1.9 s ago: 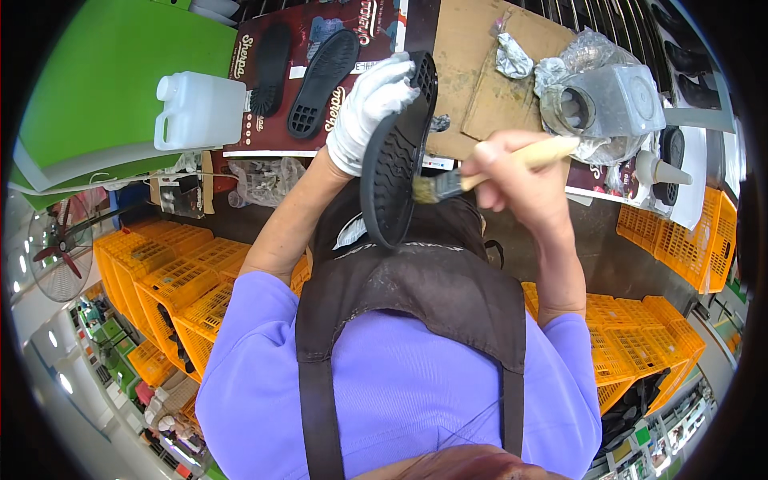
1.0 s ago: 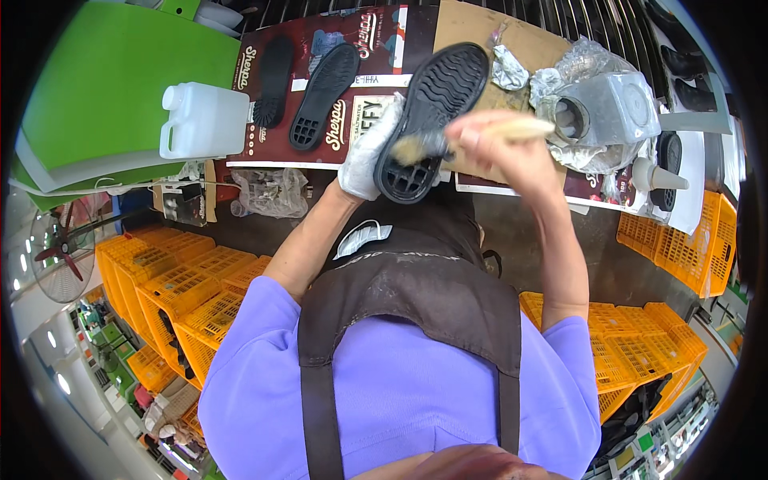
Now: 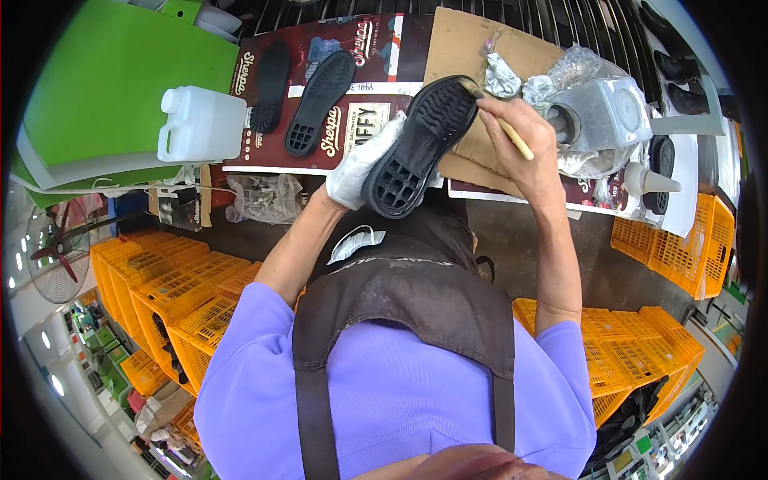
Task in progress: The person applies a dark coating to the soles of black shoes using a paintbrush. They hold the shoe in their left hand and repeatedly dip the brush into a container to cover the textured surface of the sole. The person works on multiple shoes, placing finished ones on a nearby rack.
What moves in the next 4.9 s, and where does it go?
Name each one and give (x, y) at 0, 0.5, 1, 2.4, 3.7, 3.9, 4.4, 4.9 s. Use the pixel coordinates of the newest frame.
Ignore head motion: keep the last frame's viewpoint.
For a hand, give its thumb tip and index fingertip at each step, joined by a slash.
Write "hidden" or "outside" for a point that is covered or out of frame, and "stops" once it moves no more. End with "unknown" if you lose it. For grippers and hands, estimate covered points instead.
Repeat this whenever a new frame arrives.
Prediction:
wooden-handled paintbrush: (498, 120) (498, 114) (458, 187) (547, 184) (528, 173) (530, 172) (558, 183) (560, 185)
black rubber shoe sole: (421, 145) (409, 133) (401, 117) (426, 127) (419, 136) (422, 138) (432, 131) (438, 133)
left hand: (392, 122)/(432, 127) (377, 112)/(424, 123) (365, 98)/(409, 96) (377, 126)/(431, 133) (373, 134)/(422, 143) (374, 133)/(425, 143) (387, 126)/(435, 136) (392, 126)/(443, 138)
right hand: (487, 117)/(485, 105) (476, 108)/(471, 112) (451, 186)/(442, 176) (556, 181)/(545, 175) (535, 169)/(524, 166) (539, 168)/(528, 165) (570, 180)/(559, 174) (573, 183)/(562, 176)

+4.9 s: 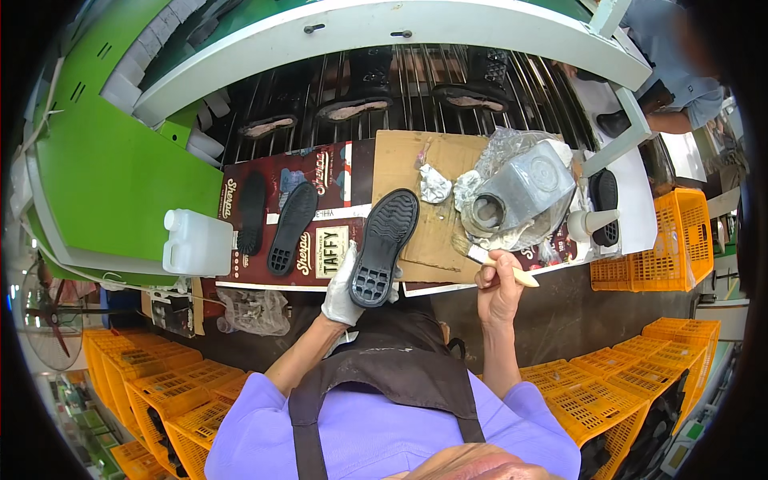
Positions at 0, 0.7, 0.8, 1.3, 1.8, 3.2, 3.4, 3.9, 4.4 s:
wooden-handled paintbrush: (494, 263) (510, 276) (506, 277) (479, 263) (520, 242) (521, 225) (527, 224) (487, 259) (402, 276)
black rubber shoe sole: (383, 247) outside outside hidden hidden hidden hidden hidden hidden
black rubber shoe sole: (292, 228) (292, 228) (292, 228) (292, 228) (290, 221) (380, 228) (368, 222) (365, 234) (382, 244)
left hand: (347, 247)/(390, 249) outside outside/(489, 13) (338, 229)/(326, 210) (301, 235)/(288, 221) (354, 228)/(394, 226) (388, 242)/(386, 212) (415, 246)/(401, 202) (409, 264)/(394, 216)
right hand: (505, 257)/(495, 254) (517, 270)/(508, 267) (516, 273)/(508, 270) (490, 259)/(480, 254) (508, 236)/(507, 229) (512, 233)/(507, 228) (521, 223)/(518, 218) (502, 265)/(489, 245) (386, 284)/(388, 269)

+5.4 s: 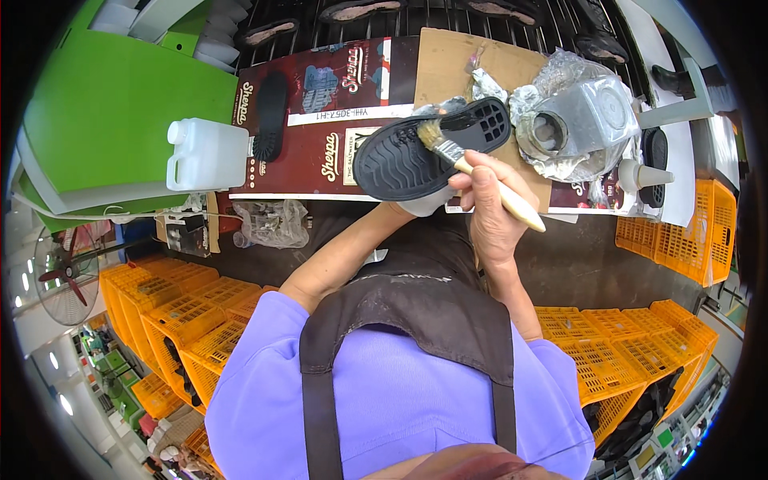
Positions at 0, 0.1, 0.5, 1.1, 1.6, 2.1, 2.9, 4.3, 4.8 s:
wooden-handled paintbrush: (480, 175) (472, 177) (455, 181) (474, 144) (473, 151) (450, 174) (440, 197) (448, 180) (419, 177)
black rubber shoe sole: (430, 149) (435, 150) (443, 157) (445, 186) (427, 158) (404, 141) (422, 197) (401, 156) (399, 171)
left hand: (461, 177)/(452, 134) (457, 170)/(456, 140) (466, 195)/(460, 196) (454, 239)/(468, 202) (406, 153)/(436, 154) (379, 126)/(411, 116) (422, 181)/(438, 194) (449, 175)/(443, 144) (444, 205)/(440, 191)
right hand: (478, 166)/(467, 153) (471, 166)/(459, 153) (446, 175)/(436, 162) (466, 142)/(456, 137) (460, 141)/(451, 141) (437, 167)/(429, 165) (437, 212)/(426, 201) (444, 174)/(435, 159) (403, 174)/(394, 169)

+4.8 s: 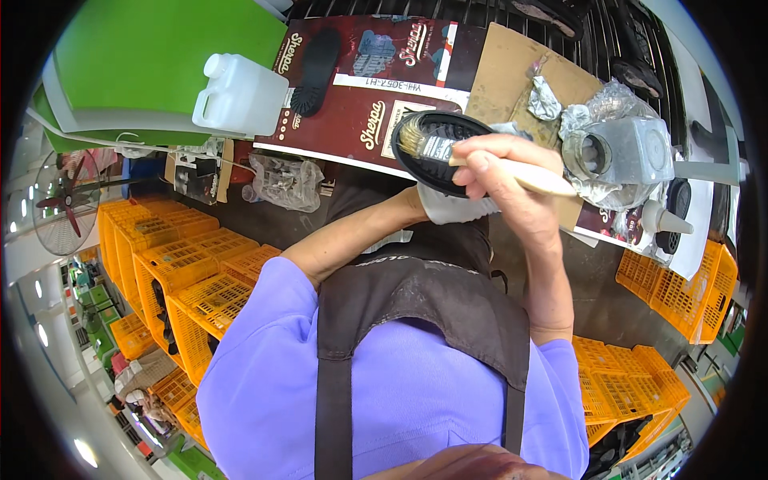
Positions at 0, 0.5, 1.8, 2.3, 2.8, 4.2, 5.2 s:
wooden-handled paintbrush: (486, 163) (505, 148) (496, 146) (505, 158) (482, 163) (521, 125) (448, 218)
black rubber shoe sole: (451, 154) (467, 175) (456, 160) (455, 161) (440, 132) (450, 145) (433, 124)
left hand: (489, 199)/(487, 183) (460, 225)/(486, 198) (493, 198)/(481, 180) (453, 216)/(481, 183) (395, 110)/(446, 119) (424, 134)/(459, 140) (389, 112)/(442, 119)
right hand: (472, 156)/(460, 149) (490, 147)/(484, 150) (484, 136)/(469, 137) (496, 157)/(490, 162) (476, 174)/(467, 157) (508, 122)/(509, 108) (444, 234)/(429, 215)

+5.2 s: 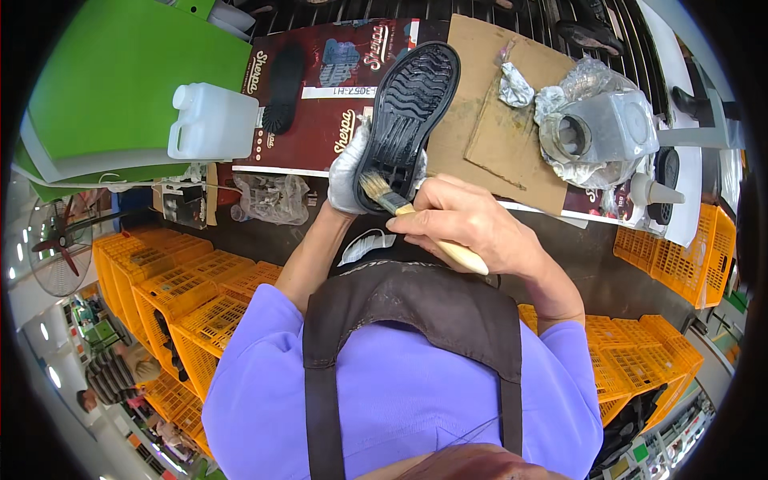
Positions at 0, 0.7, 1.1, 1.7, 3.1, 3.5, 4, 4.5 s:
wooden-handled paintbrush: (424, 224) (460, 174) (486, 119) (480, 168) (635, 211) (610, 210) (579, 202) (559, 189)
black rubber shoe sole: (404, 126) (412, 134) (421, 146) (418, 131) hidden hidden hidden hidden
left hand: (355, 122)/(409, 123) (362, 133)/(410, 134) (386, 139)/(424, 144) (390, 138)/(416, 135) unknown
right hand: (422, 241)/(404, 223) (446, 182)/(432, 168) (476, 118)/(474, 105) (454, 163)/(455, 174) (647, 218)/(638, 204) (617, 205)/(607, 194) (580, 196)/(571, 188) (561, 187)/(550, 177)

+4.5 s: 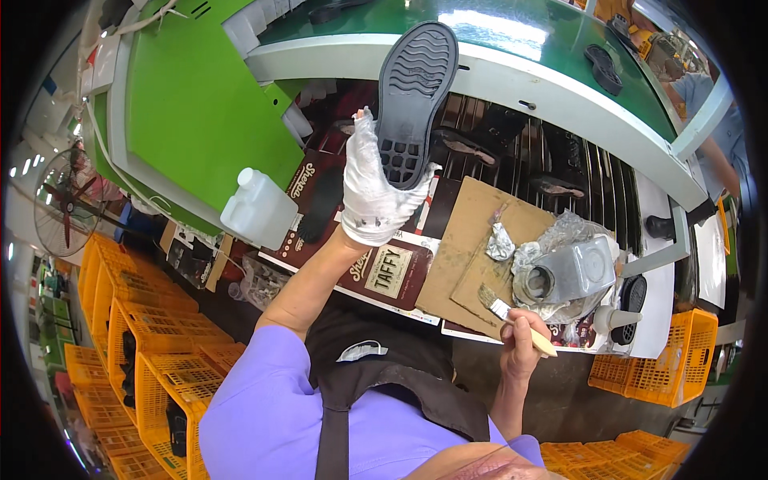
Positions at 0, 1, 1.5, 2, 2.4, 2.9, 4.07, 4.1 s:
wooden-handled paintbrush: (517, 322) (512, 320) (516, 325) (509, 310) (488, 300) (486, 312) (477, 307) (478, 307)
black rubber shoe sole: (413, 103) (409, 98) (481, 4) (468, 13) stops
black rubber shoe sole: (338, 8) (338, 8) (338, 8) (338, 8) outside outside (297, 62) (294, 60)
left hand: (430, 170)/(362, 110) (423, 157)/(357, 103) (504, 33)/outside (327, 14)/(285, 11) (341, 21)/(314, 10) (348, 57)/(292, 23) (333, 119)/(257, 100) (330, 115)/(253, 97)
right hand: (519, 320)/(512, 313) (514, 316)/(506, 311) (519, 319)/(513, 314) (510, 304)/(505, 301) (489, 293)/(483, 292) (485, 307)/(478, 303) (475, 305)/(469, 303) (475, 304)/(469, 302)

